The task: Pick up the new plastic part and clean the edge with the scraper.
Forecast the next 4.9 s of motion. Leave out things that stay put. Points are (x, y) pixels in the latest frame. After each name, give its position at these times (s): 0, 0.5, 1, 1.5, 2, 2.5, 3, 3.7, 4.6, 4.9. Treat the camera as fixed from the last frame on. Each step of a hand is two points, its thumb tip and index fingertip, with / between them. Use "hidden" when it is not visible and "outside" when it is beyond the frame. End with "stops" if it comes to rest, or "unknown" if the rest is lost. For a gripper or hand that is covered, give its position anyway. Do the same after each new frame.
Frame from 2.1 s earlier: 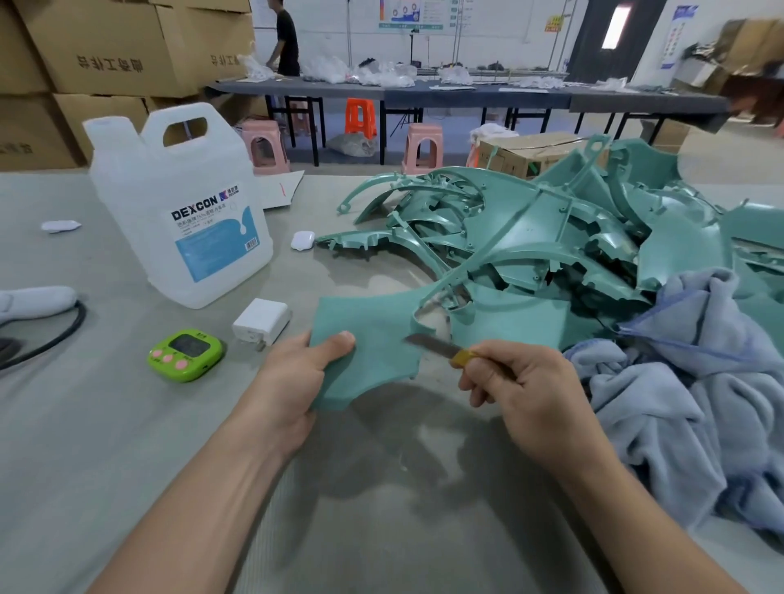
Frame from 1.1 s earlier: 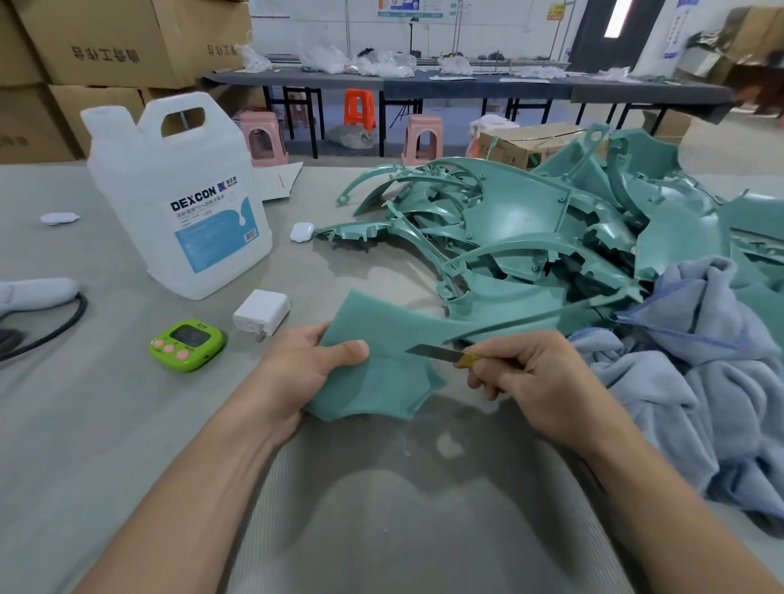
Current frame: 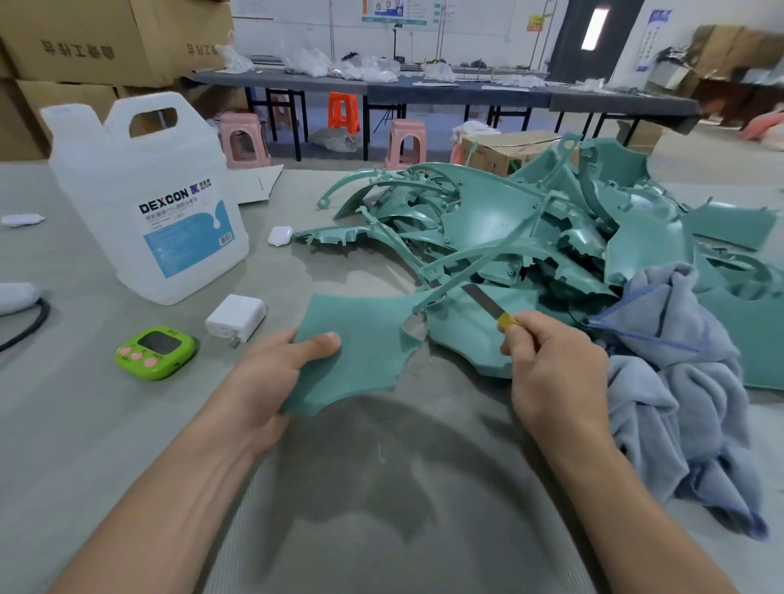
green plastic part with long thin arm: (363, 344) (364, 348) (369, 355) (372, 357) (359, 345) (362, 348) (361, 344) (373, 361) (374, 312) (354, 300)
scraper knife with yellow handle: (502, 318) (468, 325) (475, 311) (460, 325) (520, 301) (520, 302) (464, 326) (490, 305) (509, 305) (495, 311)
left hand: (339, 340)/(349, 338) (343, 347)/(349, 343) (350, 361)/(353, 368) (350, 359)/(368, 358) (335, 343)/(336, 328) (339, 348)/(338, 328) (337, 343)/(335, 325) (352, 360)/(362, 366) (303, 357)/(329, 307) (351, 349)/(354, 302)
right hand: (512, 323)/(510, 350) (476, 333)/(477, 353) (487, 323)/(471, 324) (478, 329)/(464, 341) (527, 309)/(518, 329) (531, 310)/(520, 331) (473, 331)/(475, 358) (496, 315)/(480, 330) (494, 313)/(483, 307) (481, 324)/(465, 318)

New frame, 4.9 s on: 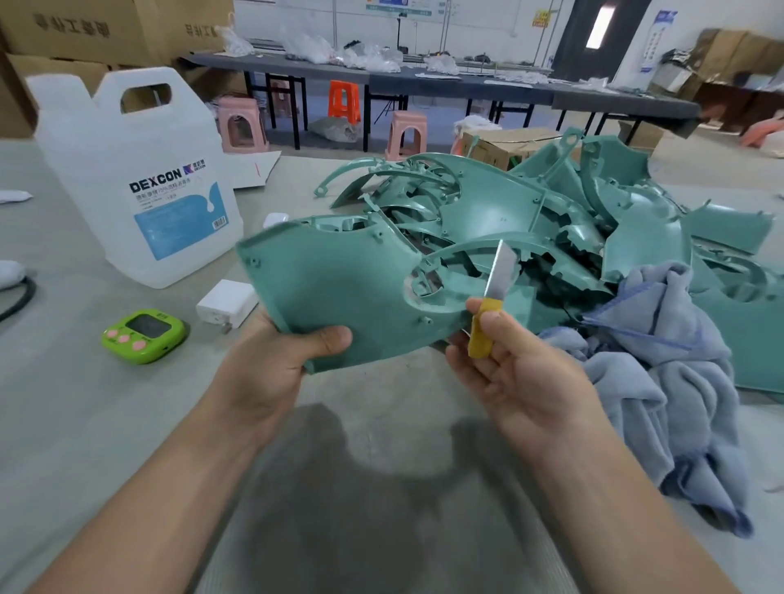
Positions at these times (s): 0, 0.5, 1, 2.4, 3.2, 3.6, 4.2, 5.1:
green plastic part with long thin arm: (349, 288) (342, 316) (344, 331) (316, 294) stops
scraper knife with yellow handle: (491, 304) (445, 327) (454, 333) (507, 307) (521, 301) (502, 297) (512, 301) (519, 302)
left hand: (345, 338)/(350, 290) (338, 345)/(339, 289) (332, 353)/(336, 305) (322, 344)/(323, 298) (306, 314)/(306, 298) (300, 311)/(302, 288) stops
right hand: (477, 317)/(462, 310) (451, 328)/(444, 353) (463, 334)/(461, 351) (514, 311)/(501, 331) (522, 310)/(496, 331) (497, 305)/(482, 344) (515, 309)/(512, 351) (508, 314)/(488, 336)

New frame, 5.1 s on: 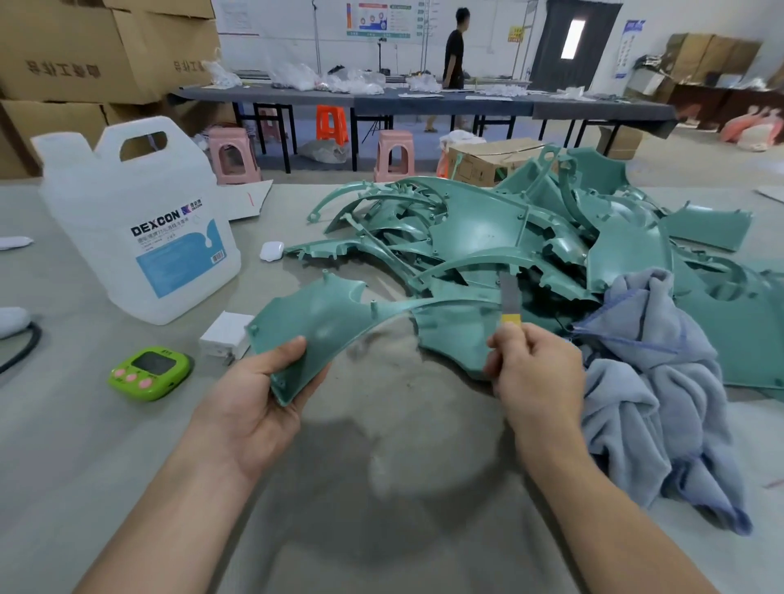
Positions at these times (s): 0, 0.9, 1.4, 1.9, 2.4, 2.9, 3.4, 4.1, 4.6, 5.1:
green plastic part with long thin arm: (321, 321) (395, 443) (371, 333) (428, 369) (382, 361) (394, 364) (391, 373) (410, 343) (364, 334) (361, 339)
scraper knife with yellow handle: (511, 316) (443, 334) (509, 310) (483, 315) (401, 336) (431, 322) (407, 335) (505, 300) (414, 341) (415, 337)
left hand: (305, 344)/(306, 318) (331, 369)/(380, 354) (338, 353)/(336, 300) (356, 359)/(365, 323) (351, 342)/(353, 336) (357, 343)/(359, 332) (358, 355)/(357, 344) (356, 353)/(338, 334) (352, 352)/(345, 331) (357, 355)/(350, 336)
right hand: (501, 328)/(484, 350) (440, 351)/(437, 377) (486, 330)/(478, 335) (470, 329)/(460, 349) (405, 349)/(411, 381) (432, 322)/(453, 371) (413, 341)/(438, 384) (511, 308)/(523, 350) (413, 351)/(433, 385) (416, 348)/(427, 368)

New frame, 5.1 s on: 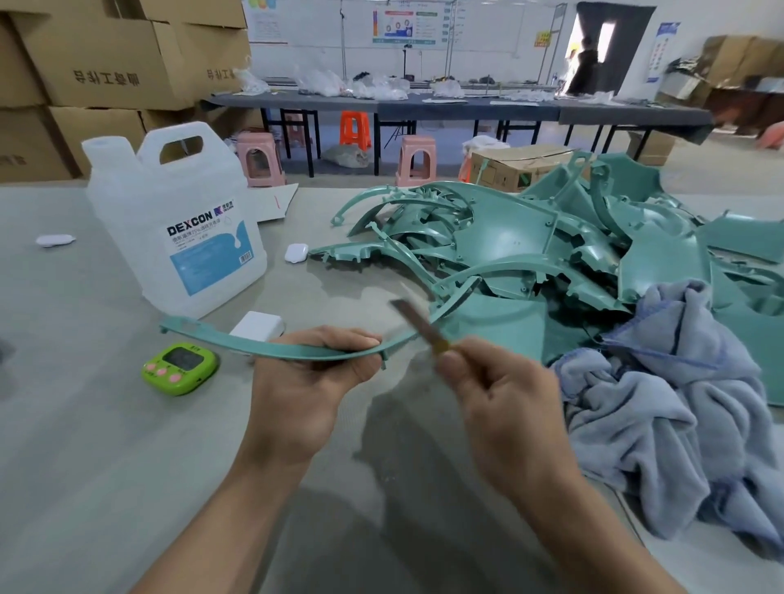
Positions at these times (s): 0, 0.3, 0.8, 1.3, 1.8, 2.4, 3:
green plastic part with long thin arm: (386, 344) (388, 346) (400, 343) (396, 343) (393, 317) (401, 405) (413, 365)
scraper knife with yellow handle: (439, 344) (437, 348) (491, 333) (480, 334) (490, 355) (501, 429) (504, 439)
left hand: (381, 360)/(375, 341) (381, 363)/(375, 342) (383, 362)/(378, 343) (375, 363)/(372, 343) (350, 341)/(338, 324) (338, 323)/(354, 325) (398, 373)/(405, 343)
right hand: (440, 354)/(451, 375) (443, 357)/(453, 378) (490, 338)/(498, 375) (478, 347)/(488, 377) (493, 361)/(497, 398) (481, 364)/(454, 360) (466, 363)/(455, 378)

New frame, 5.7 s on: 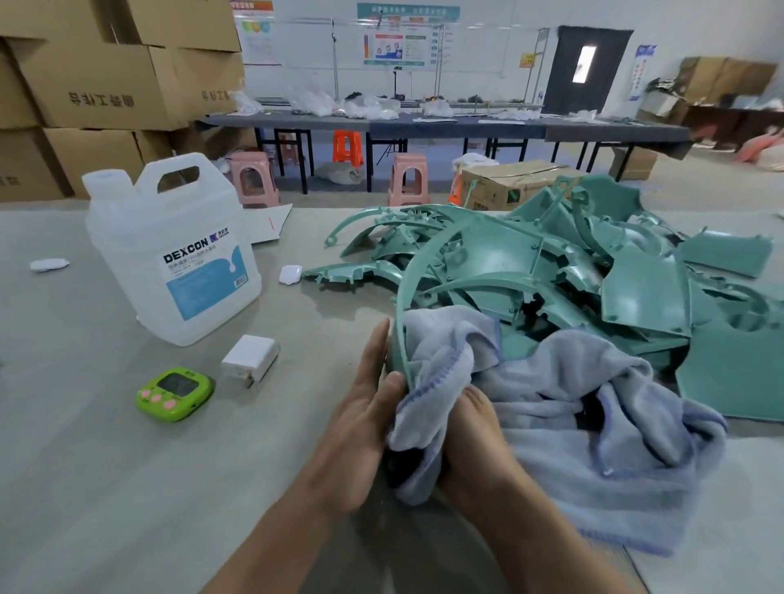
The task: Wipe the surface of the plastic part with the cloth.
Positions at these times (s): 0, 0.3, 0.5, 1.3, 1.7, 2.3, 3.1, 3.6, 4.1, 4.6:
green plastic part with long thin arm: (402, 325) (341, 350) (334, 371) (313, 420) (350, 423) (376, 435) (381, 405) (372, 423) (415, 448) outside
blue-grey cloth: hidden (547, 419) (544, 424) (521, 429) (543, 409) (572, 418) stops
left hand: (405, 365)/(408, 334) (313, 331)/(377, 333) (329, 347)/(379, 346) (335, 364)/(352, 366) (322, 368)/(343, 360) (371, 413)/(355, 359) (355, 392)/(358, 360) (354, 388)/(352, 384) (374, 425)/(399, 381) outside

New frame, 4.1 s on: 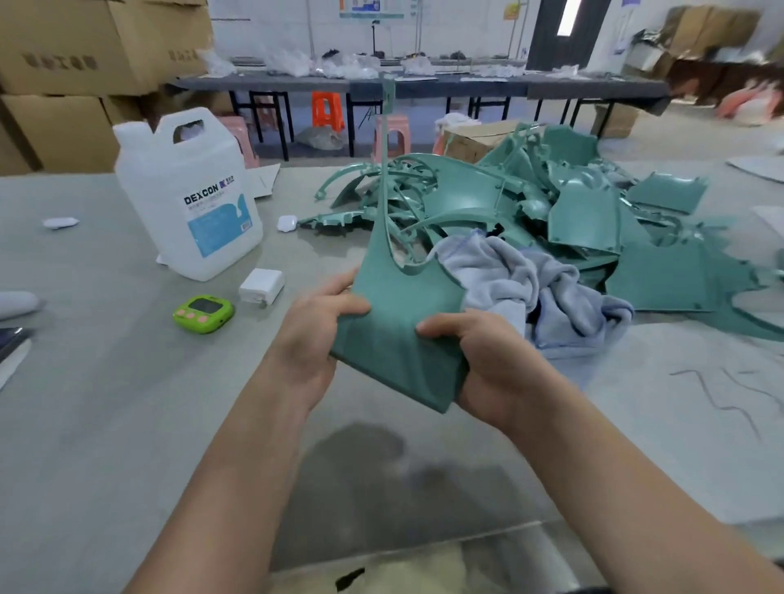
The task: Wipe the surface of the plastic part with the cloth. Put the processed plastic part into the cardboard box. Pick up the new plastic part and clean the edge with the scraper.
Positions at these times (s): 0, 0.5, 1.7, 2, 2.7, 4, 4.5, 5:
green plastic part with long thin arm: (399, 321) (769, 581) hidden hidden hidden hidden hidden hidden
blue-grey cloth: (539, 294) (539, 294) (539, 294) (539, 294) (539, 294) (539, 294) (553, 288) (560, 293)
green plastic part with long thin arm: (484, 223) hidden hidden hidden hidden (368, 273) (367, 280) (351, 275)
left hand: (369, 307)/(386, 277) (714, 463)/(736, 514) outside outside (366, 248)/(374, 273) (363, 272)/(378, 290) (350, 283)/(362, 292) (349, 273)/(351, 279)
right hand: (414, 335)/(396, 311) outside/(732, 550) outside outside (453, 247)/(441, 228) (364, 359)/(342, 363) (483, 292)/(462, 273) (487, 313)/(474, 314)

